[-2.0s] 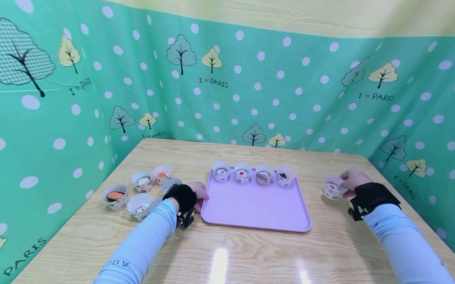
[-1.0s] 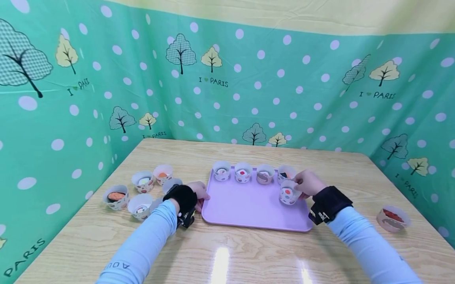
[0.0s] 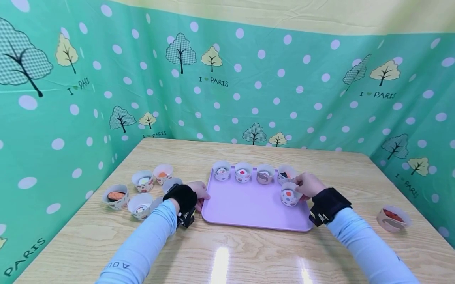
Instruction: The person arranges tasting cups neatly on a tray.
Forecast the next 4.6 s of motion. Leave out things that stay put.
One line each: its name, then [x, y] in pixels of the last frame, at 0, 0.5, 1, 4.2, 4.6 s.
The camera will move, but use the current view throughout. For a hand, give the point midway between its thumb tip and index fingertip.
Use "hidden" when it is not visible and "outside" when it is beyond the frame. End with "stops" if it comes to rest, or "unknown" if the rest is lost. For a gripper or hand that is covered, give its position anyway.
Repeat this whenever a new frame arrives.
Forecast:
tasting cup with red roe sushi: [393, 219] [393, 219] [393, 219] [376, 204] [326, 173]
right hand: [294, 190] [295, 191] [293, 188] [386, 200] [326, 168]

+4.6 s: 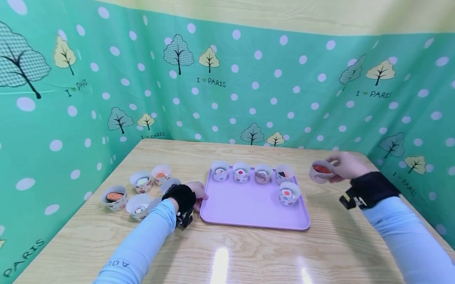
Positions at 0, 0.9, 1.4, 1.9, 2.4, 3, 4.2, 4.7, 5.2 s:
tasting cup with red roe sushi: [322, 172] [264, 187] [265, 190] stops
right hand: [323, 167] [267, 181] [265, 184] [267, 186] [262, 186] [268, 181] [300, 203] stops

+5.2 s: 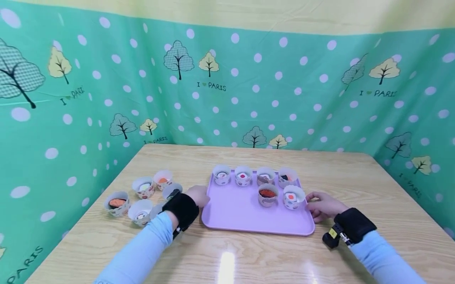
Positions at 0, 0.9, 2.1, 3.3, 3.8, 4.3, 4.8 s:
tasting cup with black roe sushi: hidden [165, 216] [165, 216] [169, 217] [172, 216] [195, 201] [243, 195]
left hand: [203, 200] [169, 204] [166, 211] [169, 214] [172, 212] [197, 200] [243, 193]

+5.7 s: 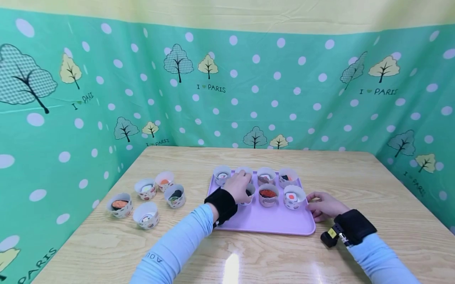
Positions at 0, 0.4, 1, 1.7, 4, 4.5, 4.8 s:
left hand: [248, 192] [248, 192] [248, 192] [224, 174] unknown

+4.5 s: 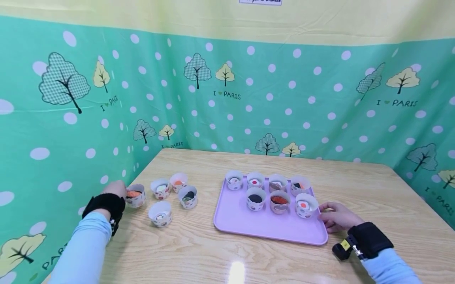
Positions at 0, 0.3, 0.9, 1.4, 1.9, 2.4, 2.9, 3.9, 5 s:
tasting cup with orange salmon sushi: hidden hidden [221, 182] [232, 194] stops

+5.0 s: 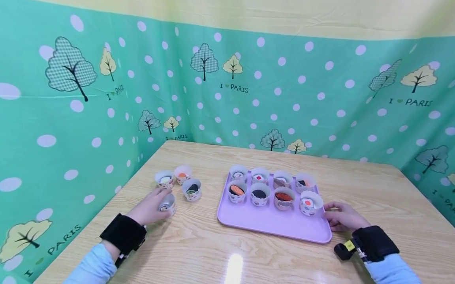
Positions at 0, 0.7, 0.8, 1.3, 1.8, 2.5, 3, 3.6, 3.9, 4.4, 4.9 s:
tasting cup with white sushi: [166, 205] [166, 206] [166, 206] [166, 205] [202, 196] [300, 216] [320, 225] stops
left hand: [167, 201] [166, 204] [166, 204] [167, 202] [204, 196] [302, 217] [322, 225] [322, 227] [321, 227] [322, 227] [324, 221]

